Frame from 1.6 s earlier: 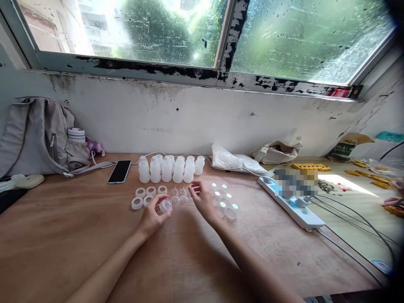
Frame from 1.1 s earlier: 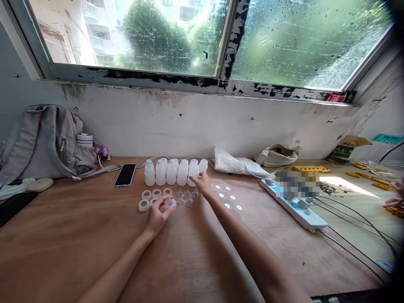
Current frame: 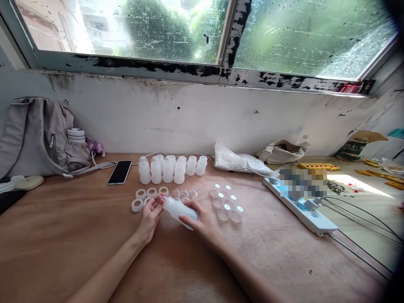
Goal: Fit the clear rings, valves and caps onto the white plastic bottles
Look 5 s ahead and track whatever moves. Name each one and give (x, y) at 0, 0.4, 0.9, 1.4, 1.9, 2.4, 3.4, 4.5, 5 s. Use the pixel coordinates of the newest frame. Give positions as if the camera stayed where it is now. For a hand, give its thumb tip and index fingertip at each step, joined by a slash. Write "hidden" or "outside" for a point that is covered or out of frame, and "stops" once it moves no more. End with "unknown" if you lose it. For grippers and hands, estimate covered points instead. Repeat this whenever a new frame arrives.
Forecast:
white plastic bottle: (182, 213) (181, 209) (174, 220) (170, 233) (174, 213) (175, 215) (180, 219) (165, 208) (166, 213)
clear ring with teat fitted: (167, 203) (168, 196) (184, 202) (189, 211) (184, 204) (186, 204) (188, 204) (181, 204) (183, 210)
clear cap with sticker: (223, 213) (223, 213) (223, 213) (223, 213) (223, 213) (223, 213) (223, 213) (189, 202) (190, 209)
left hand: (164, 200)/(166, 195) (168, 202)/(170, 193) (180, 217)/(178, 203) (172, 212)/(185, 228) (182, 220)/(178, 203) (182, 222)/(180, 207) (189, 227)/(185, 214) (169, 209)/(167, 201) (172, 213)/(169, 207)
right hand: (180, 216)/(183, 207) (180, 213)/(182, 204) (188, 204)/(186, 195) (194, 219)/(183, 202) (190, 203)/(185, 204) (187, 212)/(183, 199) (186, 205)/(185, 194) (197, 199)/(193, 195) (195, 208)/(194, 206)

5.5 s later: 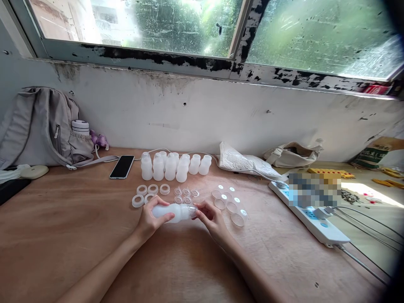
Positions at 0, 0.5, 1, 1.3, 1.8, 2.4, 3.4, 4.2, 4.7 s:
white plastic bottle: (166, 214) (172, 211) (197, 172) (193, 171) stops
clear ring with teat fitted: (185, 212) (189, 207) (205, 162) (196, 161) stops
clear cap with sticker: (191, 212) (193, 206) (207, 160) (198, 158) stops
clear screw ring: (149, 199) hidden hidden hidden hidden hidden (174, 213) (173, 216) (177, 216)
clear silicone teat valve: hidden hidden (186, 200) (186, 200) (186, 200) (186, 200) (183, 212) (178, 215) (180, 217)
left hand: (174, 213)/(167, 208) (177, 214)/(171, 197) (160, 201)/(163, 193) (155, 199)/(155, 192) (153, 201)/(155, 193) (163, 203)/(167, 192) (177, 220)/(178, 205) (177, 222)/(179, 207) (180, 223)/(180, 205)
right hand: (196, 212)/(196, 211) (199, 203)/(196, 198) (204, 161)/(208, 153) (197, 163)/(196, 157) (196, 162)/(194, 156) (198, 183)/(195, 181) (188, 212)/(184, 208) (182, 216)/(179, 211) (181, 215)/(179, 209)

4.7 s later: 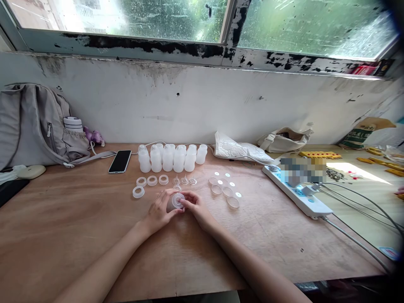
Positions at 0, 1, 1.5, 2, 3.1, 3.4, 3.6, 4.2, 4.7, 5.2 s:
left hand: (180, 207)/(179, 192) (178, 202)/(177, 201) (178, 205)/(175, 205) (176, 203)/(177, 196) (175, 205)/(177, 198) (175, 206)/(177, 200) (175, 206)/(176, 200) (175, 206)/(177, 199) (176, 202)/(176, 197) (177, 201)/(176, 202)
right hand: (180, 200)/(178, 195) (178, 202)/(178, 203) (179, 204)/(178, 207) (180, 202)/(179, 197) (182, 205)/(183, 202) (181, 205)/(183, 202) (181, 205)/(183, 203) (181, 205)/(184, 203) (178, 203)/(183, 200) (178, 203)/(181, 200)

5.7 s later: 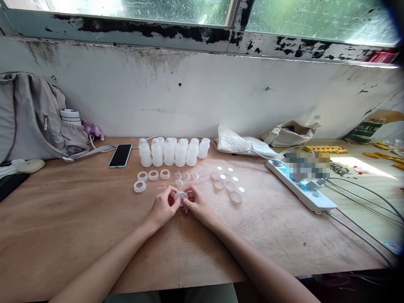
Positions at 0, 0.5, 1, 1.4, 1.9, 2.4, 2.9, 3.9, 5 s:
clear screw ring: (181, 198) (179, 199) (177, 197) (177, 197) (177, 195) (171, 196) (165, 190) (168, 188) (167, 185)
clear silicone teat valve: (181, 197) (179, 198) (178, 196) (177, 197) (177, 195) (171, 194) (166, 189) (168, 186) (161, 183)
white plastic bottle: (204, 148) (204, 148) (204, 148) (204, 148) (204, 148) (204, 148) (203, 149) (182, 194) (183, 191)
left hand: (180, 198)/(179, 195) (180, 199)/(179, 197) (176, 192)/(179, 191) (179, 191)/(180, 188) (177, 186)/(181, 187) (175, 196)/(177, 191) (168, 191)/(169, 187) (170, 189)/(171, 180) (168, 185)/(167, 179)
right hand: (181, 198)/(184, 195) (181, 196)/(183, 197) (183, 192)/(184, 190) (182, 193)/(183, 195) (183, 191)/(186, 195) (184, 184)/(183, 185) (206, 148)/(206, 141) (183, 193)/(186, 176) (181, 199)/(181, 184)

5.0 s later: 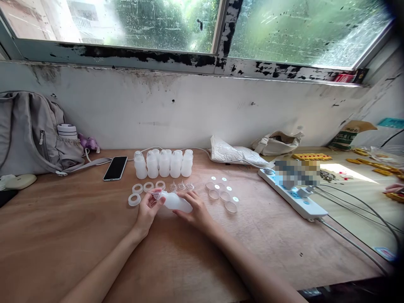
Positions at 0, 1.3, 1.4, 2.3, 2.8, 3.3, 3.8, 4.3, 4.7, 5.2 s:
clear screw ring: (162, 197) (163, 199) (163, 200) (165, 195) (160, 202) (163, 199) (165, 203) (156, 204) (154, 211) (154, 209)
clear silicone teat valve: (156, 195) (158, 198) (159, 199) (161, 192) (156, 199) (158, 196) (159, 200) (151, 203) stops
white plastic bottle: (177, 203) (181, 203) (181, 206) (180, 204) (175, 208) (179, 207) (184, 216) (171, 212) (168, 218) (169, 225)
left hand: (163, 197)/(161, 191) (167, 204)/(165, 191) (167, 207)/(167, 192) (163, 197)/(166, 191) (164, 199)/(162, 185) (166, 202)/(163, 185) (166, 208)/(166, 190) (165, 198)/(167, 197) (164, 203)/(162, 205) (164, 204)/(162, 207)
right hand: (176, 211)/(176, 196) (178, 211)/(177, 195) (179, 211)/(177, 200) (177, 209)/(177, 199) (173, 217)/(173, 203) (176, 212)/(178, 201) (182, 199)/(172, 215) (170, 219)/(170, 204) (163, 230)/(167, 214) (162, 231)/(167, 221)

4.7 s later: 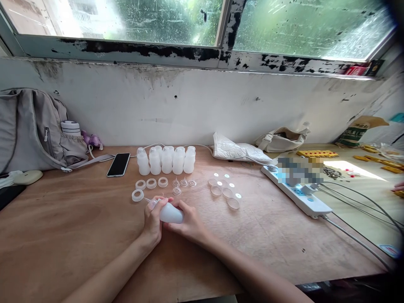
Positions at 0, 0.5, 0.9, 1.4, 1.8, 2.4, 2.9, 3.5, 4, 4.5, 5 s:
clear screw ring: (157, 206) (157, 204) (167, 190) (163, 183) (168, 183) (178, 193) (181, 198) (189, 219) (193, 221) (184, 199) (189, 202)
clear silicone teat valve: (151, 203) (151, 200) (166, 184) (163, 177) (169, 177) (184, 190) (187, 196) (195, 219) (198, 221) (191, 198) (195, 200)
white plastic bottle: (171, 214) (172, 220) (173, 210) (166, 202) (164, 200) (165, 203) (166, 204) (172, 219) (175, 221) (169, 206) (175, 208)
clear cap with sticker: (234, 202) (234, 202) (234, 202) (234, 202) (231, 204) (188, 188) (187, 194) (197, 217) (199, 217) (193, 198) (196, 204)
left hand: (167, 199)/(165, 201) (167, 200)/(165, 203) (167, 193)/(168, 185) (166, 192)/(167, 186) (165, 191)/(167, 187) (172, 198)/(170, 192) (173, 201)/(173, 194) (173, 202)/(173, 212) (177, 206)/(171, 217) (166, 195)/(168, 199) (169, 198)/(172, 199)
right hand: (166, 225)/(169, 210) (166, 226)/(169, 216) (176, 202)/(169, 206) (206, 182)/(205, 181) (233, 198)/(235, 196) (199, 184)/(196, 183) (195, 193)/(192, 193) (195, 206)/(193, 218) (196, 208)/(196, 222) (200, 194)/(194, 192) (192, 198)/(191, 193)

